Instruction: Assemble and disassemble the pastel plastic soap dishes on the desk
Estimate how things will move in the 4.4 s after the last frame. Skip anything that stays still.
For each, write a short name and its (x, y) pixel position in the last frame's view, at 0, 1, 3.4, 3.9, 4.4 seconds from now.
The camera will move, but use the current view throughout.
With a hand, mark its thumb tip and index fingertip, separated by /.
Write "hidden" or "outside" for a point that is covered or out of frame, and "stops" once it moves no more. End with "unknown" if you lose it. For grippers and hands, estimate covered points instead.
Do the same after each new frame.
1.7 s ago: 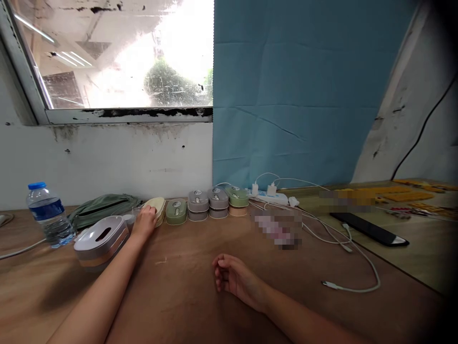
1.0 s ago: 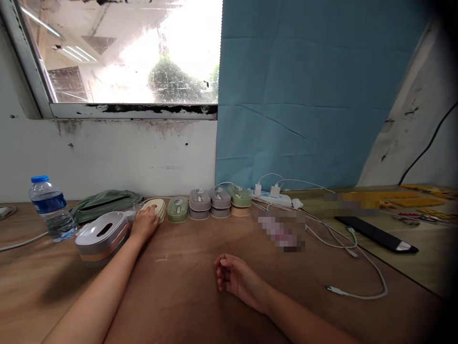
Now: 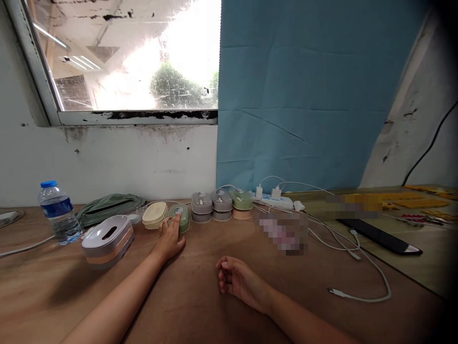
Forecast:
green slotted soap dish shell: (179, 218) (196, 266) (195, 285) (195, 285) (202, 283)
clear lid with round sticker: (178, 211) (195, 252) hidden (136, 202) (134, 212)
left hand: (182, 235)/(182, 215) (191, 282)/(192, 246) unknown
right hand: (223, 265)/(221, 267) (230, 254)/(230, 257) (227, 259)/(229, 261) (227, 259)/(230, 261) (222, 272)/(219, 259)

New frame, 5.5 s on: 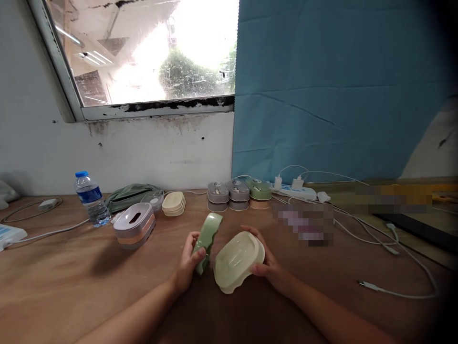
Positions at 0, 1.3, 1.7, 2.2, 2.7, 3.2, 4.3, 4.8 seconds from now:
green slotted soap dish shell: (207, 241) (173, 229) (166, 228) stops
cream soap dish tray: (238, 261) (219, 265) (219, 264) (219, 266) (226, 251) (212, 225) (177, 197) (173, 198)
left hand: (205, 248)/(206, 237) (184, 239)/(172, 233) (172, 241)/(172, 236) (175, 233)/(174, 227) (203, 268)/(213, 259) (200, 245)/(201, 240) (178, 202)/(178, 195) (224, 200)/(219, 185)
right hand: (252, 268)/(244, 228) (240, 290)/(234, 267) (240, 290)/(236, 270) (240, 290)/(235, 269) (243, 267)/(246, 254) (245, 245)/(242, 224) (248, 242)/(248, 240) (248, 243)/(248, 241)

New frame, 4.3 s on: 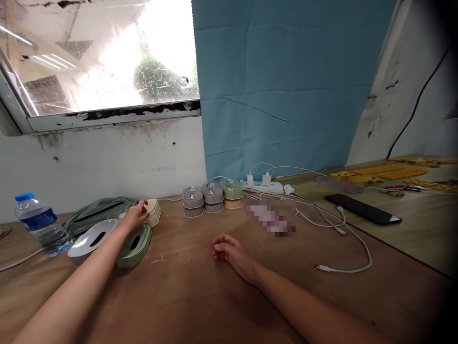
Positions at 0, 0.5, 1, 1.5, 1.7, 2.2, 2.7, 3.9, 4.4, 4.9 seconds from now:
gray slotted soap dish shell: (192, 198) (194, 197) (190, 196) (198, 251) (201, 253) (201, 256) (201, 256) (201, 256) (201, 256) (214, 278)
clear lid with round sticker: (192, 191) (194, 191) (189, 188) (197, 238) (201, 241) (187, 227) (174, 237) (170, 220) (171, 213) (171, 211)
cream soap dish tray: hidden hidden hidden hidden hidden (202, 254) (202, 254) (202, 254) (202, 254) (215, 284)
left hand: (149, 213)/(150, 206) (198, 205)/(191, 190) (199, 203)/(194, 194) (199, 272)/(195, 249) (199, 279)/(197, 254) (176, 241)/(174, 236) (165, 244)/(161, 231) (171, 232)/(176, 225) (168, 221)/(173, 214) (224, 272)/(206, 239)
right hand: (216, 246)/(217, 244) (216, 247)/(216, 245) (217, 247)/(217, 244) (224, 238)/(226, 236) (223, 239)/(225, 238) (221, 242)/(222, 241) (220, 246)/(220, 242) stops

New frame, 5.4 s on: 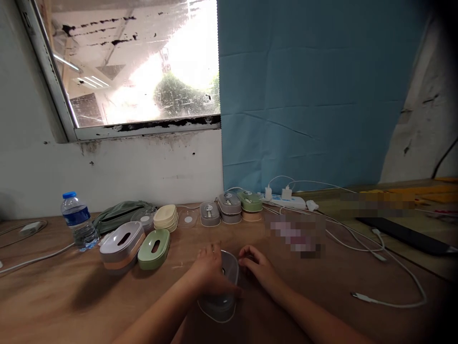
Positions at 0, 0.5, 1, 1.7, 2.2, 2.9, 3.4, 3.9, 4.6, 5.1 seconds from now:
gray slotted soap dish shell: (220, 285) (222, 260) (195, 237) (160, 242) (158, 249) (155, 250) (154, 249) (154, 249) (152, 244) (152, 244)
cream soap dish tray: (218, 294) (233, 264) (228, 261) (226, 263) (199, 262) (179, 247) stops
gray slotted soap dish shell: (210, 215) (210, 215) (210, 215) (210, 215) (210, 215) (210, 215) (208, 214) (209, 215) (224, 250) (235, 289)
clear lid with round sticker: (210, 207) (210, 207) (210, 207) (210, 207) (210, 207) (210, 207) (208, 208) (209, 210) (222, 240) (235, 276)
cream soap dish tray: hidden hidden hidden hidden hidden hidden hidden hidden (223, 254) (231, 291)
left hand: (242, 297)/(221, 241) (233, 255)/(213, 231) (205, 230)/(192, 215) (168, 239)/(156, 223) (169, 239)/(161, 229) (166, 248)/(164, 235) (163, 247)/(163, 233) (164, 247)/(163, 233) (182, 243)/(186, 222) (223, 307)/(233, 257)
right hand: (240, 261)/(243, 258) (241, 253)/(241, 257) (239, 252)/(238, 259) (237, 254)/(238, 262) (209, 278)/(207, 251) (184, 251)/(187, 240) (207, 229)/(204, 215) (209, 233)/(207, 215) (238, 275)/(230, 253) (259, 311)/(250, 272)

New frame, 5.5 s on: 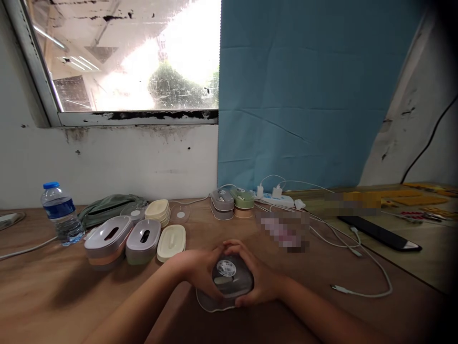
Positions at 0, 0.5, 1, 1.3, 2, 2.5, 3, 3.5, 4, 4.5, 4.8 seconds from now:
gray slotted soap dish shell: (225, 282) (222, 281) (220, 273) (221, 272) (222, 272) (223, 272) (223, 272) (232, 261) (223, 268) stops
clear lid with round sticker: (226, 269) (220, 256) (187, 215) (176, 207) (178, 208) (182, 210) stops
cream soap dish tray: (223, 284) (222, 281) (221, 273) (221, 272) (220, 273) (220, 274) (221, 274) (225, 266) (225, 298) stops
left hand: (221, 304)/(232, 248) (213, 270)/(223, 245) (180, 203)/(195, 213) (170, 199)/(183, 204) (175, 203)/(174, 205) (183, 204)/(182, 204) (193, 222)/(197, 220) (240, 277)/(231, 247) (163, 247)/(159, 235) (148, 250)/(148, 242) (148, 251)/(150, 243)
right hand: (241, 308)/(227, 255) (238, 308)/(228, 245) (235, 300)/(225, 241) (235, 301)/(222, 247) (239, 305)/(222, 254) (241, 307)/(222, 257) (243, 309)/(223, 256) (241, 289)/(230, 242) (240, 296)/(228, 245) stops

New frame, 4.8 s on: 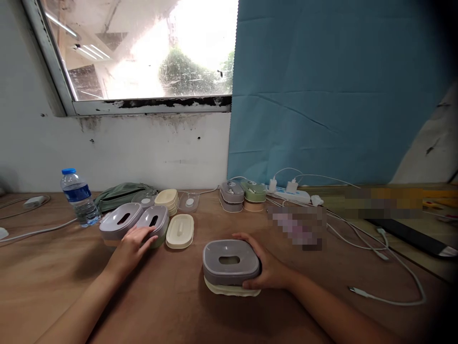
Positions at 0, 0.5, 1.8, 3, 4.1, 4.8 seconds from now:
gray slotted soap dish shell: (230, 261) (230, 262) (231, 262) (230, 261) (230, 264) (222, 279)
left hand: (157, 238)/(159, 230) (155, 235)/(155, 225) (158, 240)/(161, 226) (163, 234)/(163, 222) (163, 236)/(165, 222) (197, 341)/(206, 257)
right hand: (247, 290)/(236, 238) (247, 289)/(236, 237) (247, 288)/(235, 237) (246, 288)/(234, 239) (247, 292)/(233, 241) (239, 320)/(233, 252)

